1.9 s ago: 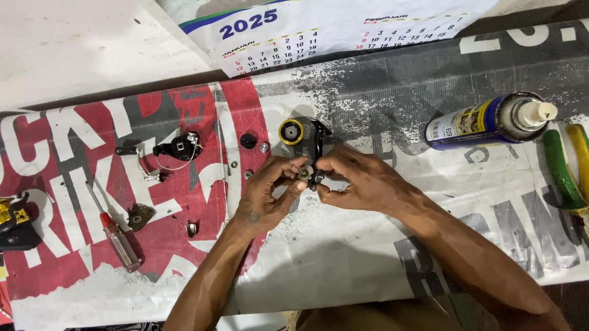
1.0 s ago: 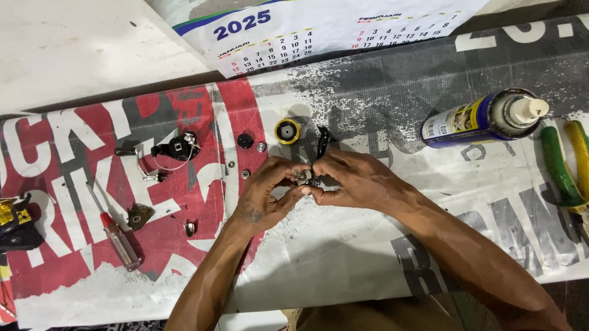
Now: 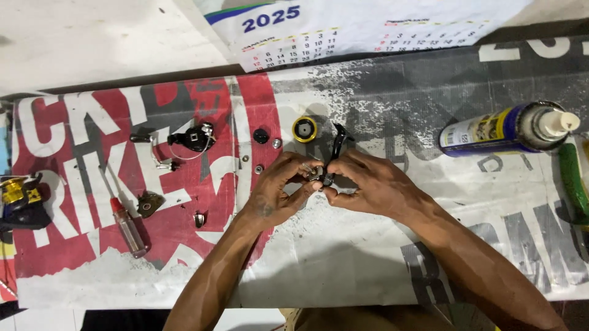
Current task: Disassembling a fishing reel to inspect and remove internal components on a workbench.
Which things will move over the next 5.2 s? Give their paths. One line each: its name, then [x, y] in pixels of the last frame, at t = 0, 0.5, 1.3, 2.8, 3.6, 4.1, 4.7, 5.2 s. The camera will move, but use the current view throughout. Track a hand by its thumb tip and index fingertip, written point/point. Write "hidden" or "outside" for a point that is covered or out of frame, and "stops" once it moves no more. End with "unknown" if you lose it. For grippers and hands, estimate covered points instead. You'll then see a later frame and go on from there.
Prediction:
left hand: [318, 182]/[317, 163] [315, 181]/[316, 161] [317, 182]/[320, 166] [321, 187]/[326, 158] [321, 191]/[325, 166] [318, 194]/[320, 163] [312, 193]/[313, 178] [311, 193]/[310, 170]
right hand: [326, 189]/[329, 173] [326, 189]/[330, 169] [328, 185]/[335, 175] [334, 179]/[336, 168] [329, 184]/[332, 173] [331, 181]/[333, 177] [333, 183]/[330, 180] [328, 186]/[334, 178]

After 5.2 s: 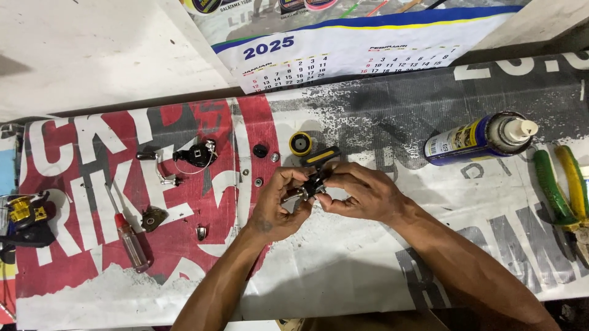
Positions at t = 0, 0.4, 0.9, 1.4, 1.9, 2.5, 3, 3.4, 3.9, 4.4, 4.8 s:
small metal drive gear with shaft: [319, 187] [317, 193] [317, 194] [318, 192] [337, 180] [343, 165] [335, 177] [333, 174] [334, 171] [339, 164] [337, 178]
left hand: [305, 201]/[304, 179] [307, 199]/[302, 178] [307, 197]/[302, 178] [301, 199]/[297, 177] [303, 192]/[297, 166] [304, 192]/[302, 167] [303, 192]/[303, 165] [305, 190]/[305, 163] [309, 191]/[306, 163] [304, 194]/[302, 165] [304, 191]/[302, 162]
right hand: [321, 193]/[326, 185] [324, 196]/[327, 193] [324, 197]/[328, 193] [321, 202]/[329, 195] [339, 187]/[346, 177] [344, 170]/[347, 159] [338, 179]/[338, 169] [336, 177]/[334, 167] [336, 173]/[337, 164] [345, 161]/[340, 150] [344, 178]/[328, 171]

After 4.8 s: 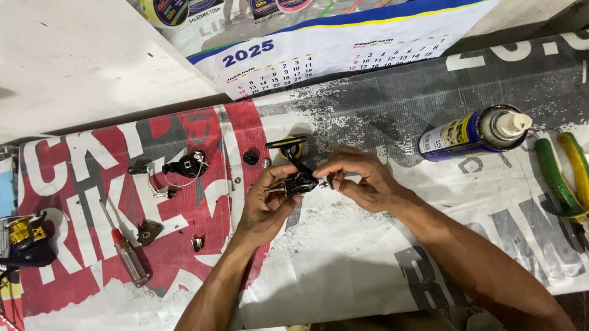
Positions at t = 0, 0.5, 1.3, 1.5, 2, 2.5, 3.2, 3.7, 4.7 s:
small metal drive gear with shaft: [329, 181] [323, 189] [332, 174] [331, 174] [329, 176] [328, 175] [328, 178] [328, 179] [321, 191]
right hand: [335, 181]/[319, 174] [329, 184]/[306, 179] [337, 173]/[325, 168] [336, 171]/[323, 168] [334, 173]/[323, 169] [337, 169]/[325, 159] [330, 178]/[326, 168] [331, 181]/[324, 170] [327, 191]/[309, 184]

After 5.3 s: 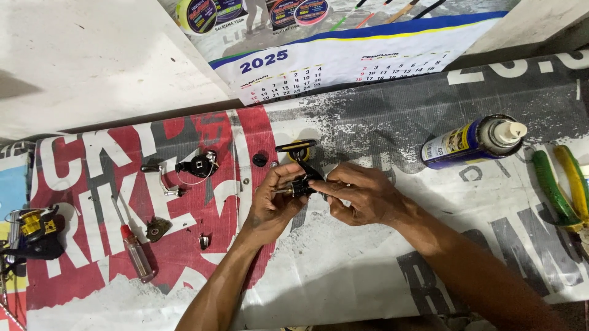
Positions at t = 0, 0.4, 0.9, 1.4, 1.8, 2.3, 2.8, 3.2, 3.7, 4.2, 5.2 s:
black fishing reel body: [304, 184] [303, 184] [304, 184] [304, 185] [304, 184] [303, 184] [304, 184] [304, 183] [305, 184] [309, 188] [327, 201]
small metal drive gear with shaft: [327, 197] [326, 197] [327, 195] [326, 196] [327, 194] [326, 195] [326, 195] [330, 191] [334, 185] [342, 171] [344, 164]
left hand: [301, 197]/[295, 166] [300, 196]/[295, 165] [300, 198]/[294, 165] [301, 198]/[294, 164] [300, 198]/[294, 164] [300, 197]/[293, 163] [300, 198]/[293, 163] [299, 198]/[292, 162] [301, 198]/[296, 163] [303, 204]/[304, 177] [311, 207]/[316, 159]
right hand: [331, 193]/[310, 183] [331, 194]/[310, 184] [333, 194]/[311, 180] [329, 195]/[309, 179] [333, 194]/[312, 177] [329, 198]/[311, 178] [329, 199]/[309, 177] [335, 195]/[322, 177] [341, 185]/[327, 166] [350, 168]/[343, 154] [351, 161]/[348, 142]

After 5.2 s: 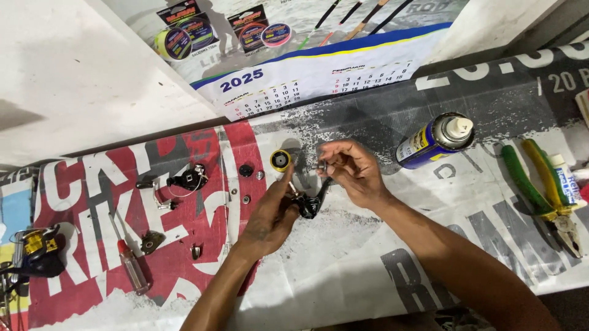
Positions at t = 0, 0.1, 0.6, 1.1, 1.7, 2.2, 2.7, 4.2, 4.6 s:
small metal drive gear with shaft: [322, 168] [324, 167] [317, 170] [303, 192] stops
left hand: [291, 210]/[291, 164] [296, 209]/[298, 165] [297, 193]/[294, 165] [305, 198]/[296, 179] [301, 197]/[297, 182] [300, 197]/[279, 170] [295, 197]/[259, 166] [291, 194]/[253, 159] [294, 195]/[286, 172]
right hand: [328, 166]/[325, 148] [328, 164]/[326, 147] [327, 171]/[322, 156] [312, 192]/[303, 175] [312, 196]/[310, 175] [312, 192]/[302, 183] [310, 191]/[302, 180] [305, 195]/[299, 179] [303, 197]/[300, 180]

